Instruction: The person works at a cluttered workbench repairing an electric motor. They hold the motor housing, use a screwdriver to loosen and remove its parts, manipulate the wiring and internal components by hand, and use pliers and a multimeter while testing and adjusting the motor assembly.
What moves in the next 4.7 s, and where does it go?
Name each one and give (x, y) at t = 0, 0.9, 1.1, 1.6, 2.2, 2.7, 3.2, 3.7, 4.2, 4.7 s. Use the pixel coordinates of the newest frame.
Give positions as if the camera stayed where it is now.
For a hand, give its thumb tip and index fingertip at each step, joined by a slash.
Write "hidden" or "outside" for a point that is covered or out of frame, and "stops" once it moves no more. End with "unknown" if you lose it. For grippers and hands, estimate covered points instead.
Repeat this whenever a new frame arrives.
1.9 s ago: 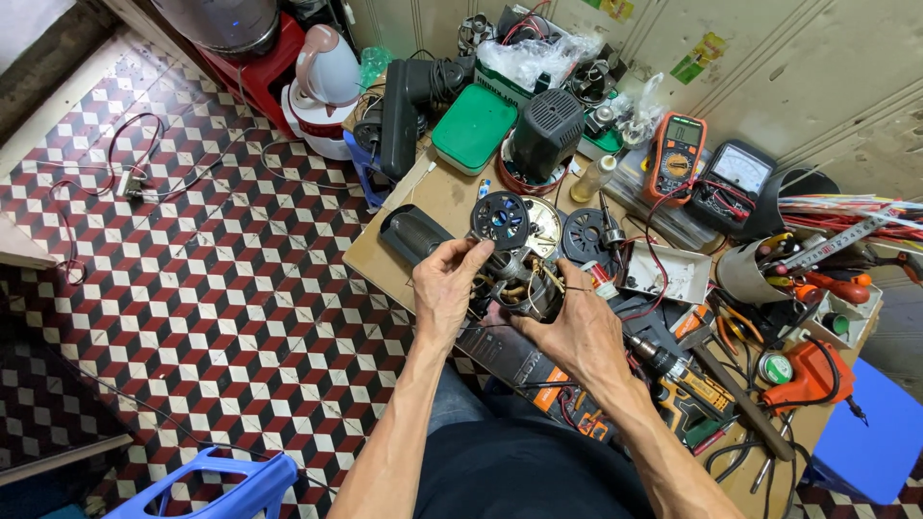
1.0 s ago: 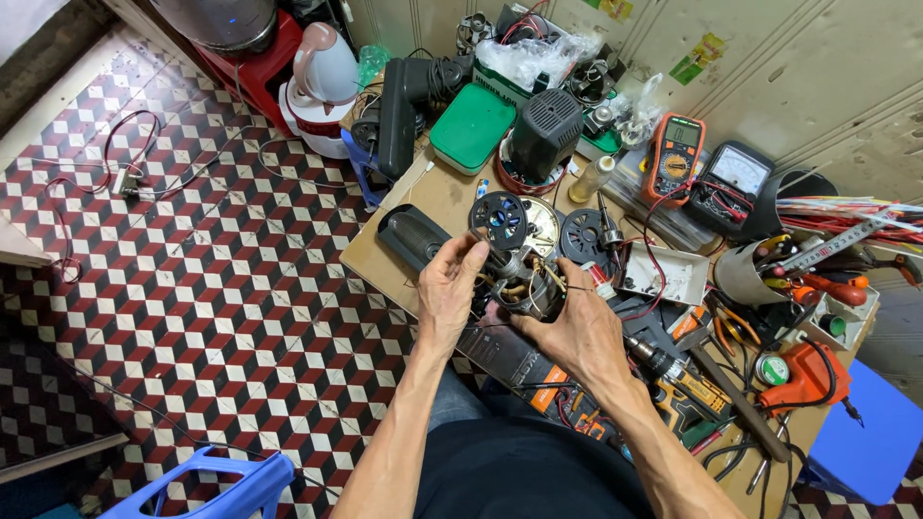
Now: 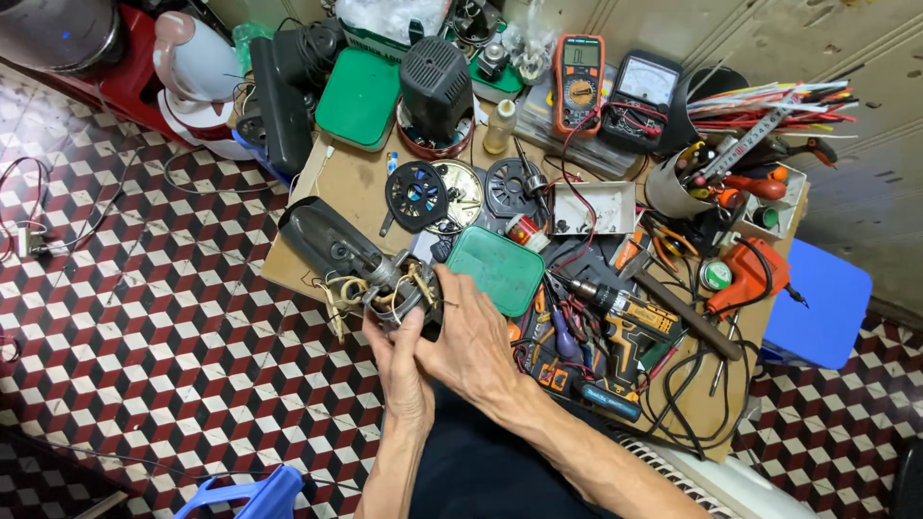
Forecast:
small metal electric motor: (399, 293) (382, 303) (385, 299) (364, 310) (383, 310) (394, 313) (404, 302) (409, 305) stops
long black plastic fan housing: (329, 242) (299, 255) (280, 257) (236, 281) (227, 270) (245, 268) stops
red-handled pliers: hidden hidden hidden (513, 224) (448, 267) (499, 253) hidden hidden hidden hidden
cream-sleeved wire bundle: (340, 296) (317, 307) (310, 306) (276, 327) (255, 305) (269, 298) (282, 304) stops
left hand: (414, 316)/(383, 289) (391, 328)/(366, 328) (384, 326)/(369, 307) (380, 320)/(362, 302) (403, 339)/(359, 311) (414, 338)/(372, 311) (426, 327)/(381, 304) stops
right hand: (402, 333)/(442, 265) (561, 320)/(577, 308) (559, 314)/(577, 315) (479, 257)/(476, 245) (438, 276)/(429, 257) (499, 265)/(506, 256) (392, 239)/(377, 242) (405, 241)/(416, 243) (404, 243)/(415, 248) (395, 244)/(398, 247)

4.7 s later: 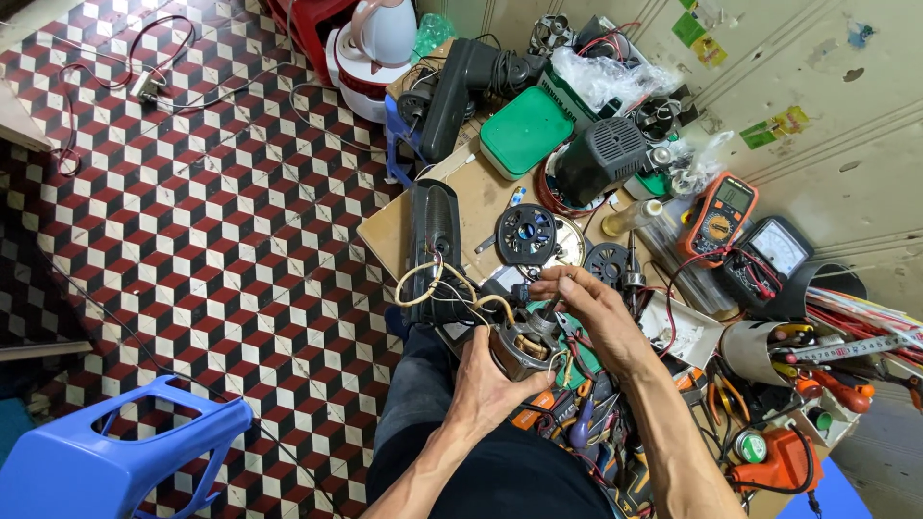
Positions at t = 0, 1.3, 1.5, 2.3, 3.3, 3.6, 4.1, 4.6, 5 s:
small metal electric motor: (525, 343) (527, 343) (526, 344) (545, 346) (614, 329) (595, 339) stops
long black plastic fan housing: (434, 245) (433, 246) (432, 247) (443, 242) (450, 233) stops
cream-sleeved wire bundle: (424, 283) (424, 284) (423, 285) (439, 286) (521, 263) (493, 283) (518, 292) (528, 281) (525, 277)
left hand: (550, 378)/(503, 326) (551, 379)/(504, 333) (553, 380)/(506, 330) (569, 381)/(520, 329) (571, 330)/(575, 330) (501, 344)/(507, 357) (517, 385)/(515, 378) (521, 265)/(529, 274) (514, 298)/(518, 300)
right hand: (553, 286)/(546, 287) (557, 297)/(551, 300) (551, 297)/(560, 305) (569, 293)/(555, 295) (668, 330)/(635, 316) (663, 371)/(633, 356) (525, 326)/(514, 335) (497, 349)/(512, 337) (502, 354)/(513, 337)

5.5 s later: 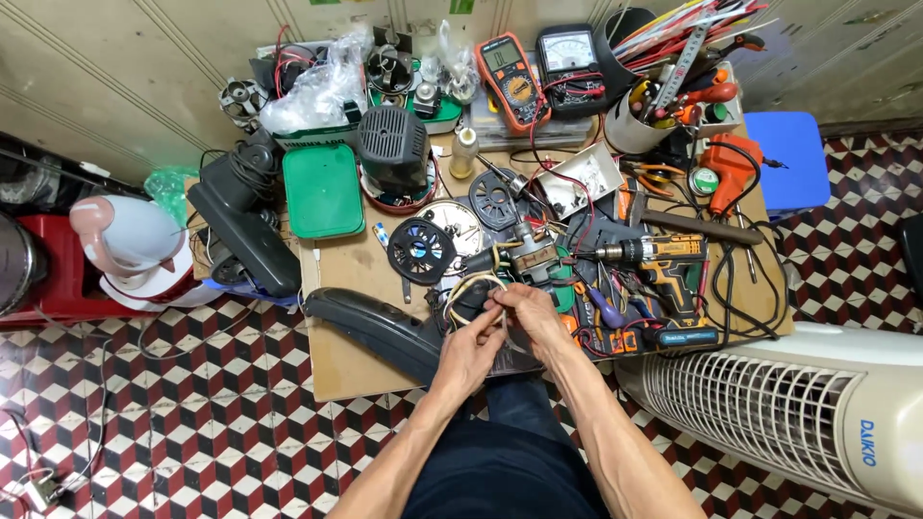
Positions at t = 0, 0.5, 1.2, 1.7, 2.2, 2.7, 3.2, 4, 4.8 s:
cream-sleeved wire bundle: (473, 296) (528, 288) (571, 383) (466, 385) (445, 376) (444, 367) (434, 331) (436, 309) (509, 293)
left hand: (501, 330)/(498, 307) (437, 285)/(424, 271) (473, 336)/(475, 326) (449, 370)/(478, 365) (448, 366)/(466, 354) (438, 356)/(463, 343) (469, 361)/(477, 364) (510, 309)/(509, 298) (526, 229)/(525, 224)
right hand: (502, 290)/(495, 295) (571, 284)/(557, 273) (643, 399)/(642, 373) (490, 439)/(484, 413) (490, 377)/(483, 362) (505, 336)/(490, 328) (489, 335)/(475, 329) (599, 256)/(589, 255) (708, 240)/(708, 239)

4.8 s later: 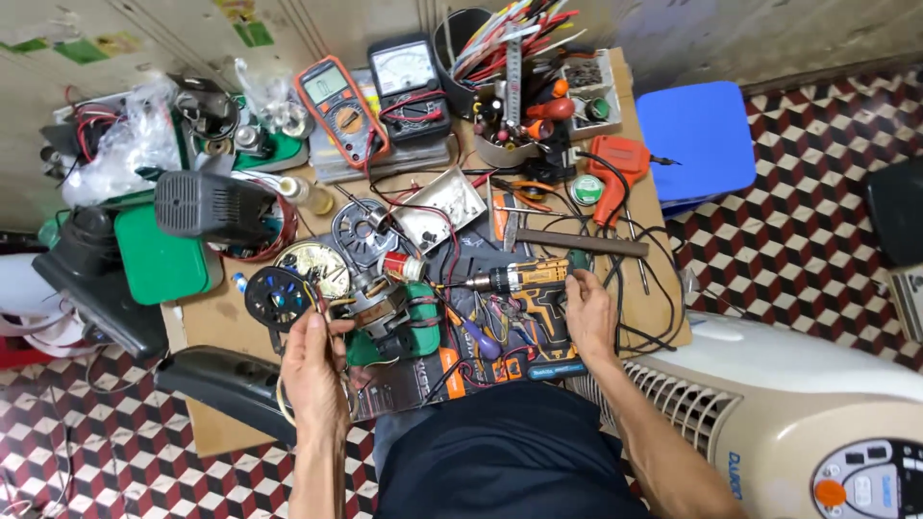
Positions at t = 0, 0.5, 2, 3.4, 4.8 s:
cream-sleeved wire bundle: (291, 396) (308, 396) (338, 409) (289, 400) (303, 420)
yellow and black cordless drill: (538, 285) (526, 291) (614, 267) stops
yellow-handled wire stripper pliers: hidden hidden hidden (470, 284) (417, 303)
left hand: (313, 321)/(323, 310) (316, 331)/(340, 323) (291, 357)/(313, 348) (365, 318)/(380, 309) (292, 340)/(345, 314)
right hand: (569, 281)/(575, 275) (515, 285)/(523, 250) (523, 324)/(526, 297) (482, 283)/(492, 284) (381, 313)/(386, 314)

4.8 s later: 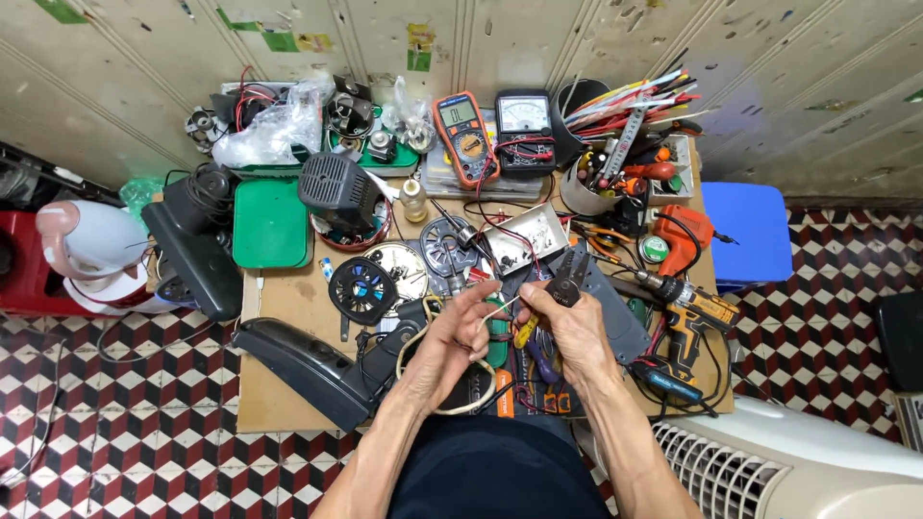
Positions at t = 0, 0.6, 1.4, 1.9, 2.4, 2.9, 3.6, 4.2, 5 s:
cream-sleeved wire bundle: (440, 375) (407, 360) (438, 364) (435, 366) (432, 364) (434, 362) stops
yellow-handled wire stripper pliers: (560, 288) (557, 296) (530, 325) (530, 327) (529, 331) (531, 330) (608, 306) (537, 294) (571, 286)
left hand: (455, 296)/(490, 287) (516, 317)/(507, 299) (499, 303)/(502, 305) (502, 306)/(503, 307) (500, 305)/(499, 310) (501, 304)/(501, 309) (518, 312)/(522, 314) (526, 327)/(526, 328) (523, 316)/(518, 306)
right hand: (527, 291)/(524, 295) (530, 292)/(527, 298) (521, 333)/(516, 327) (521, 339)/(513, 336) (519, 340)/(517, 328) (522, 334)/(527, 325) (578, 312)/(576, 326) (518, 307)/(516, 301) (535, 300)/(536, 290)

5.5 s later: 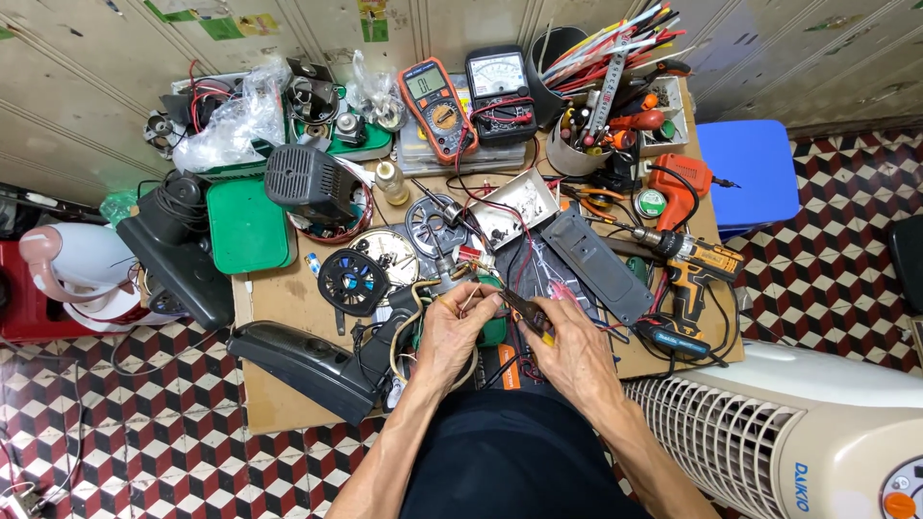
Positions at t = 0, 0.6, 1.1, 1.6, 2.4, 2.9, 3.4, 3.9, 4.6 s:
yellow-handled wire stripper pliers: (531, 314) (531, 319) (531, 318) (572, 281) (532, 275) (539, 270) (539, 274) (536, 275) (531, 313)
left hand: (497, 301)/(500, 294) (495, 307)/(497, 299) (498, 307)/(499, 301) (498, 306)/(500, 293) (515, 320)/(502, 302) (505, 316)/(506, 301) (503, 316)/(499, 286) (511, 320)/(506, 294) (490, 302)/(493, 295)
right hand: (525, 328)/(535, 302) (525, 334)/(534, 302) (532, 336)/(539, 306) (557, 291)/(553, 298) (511, 301)/(507, 280) (516, 296)/(515, 279) (519, 294)/(515, 279) (512, 304)/(510, 283) (527, 327)/(534, 294)

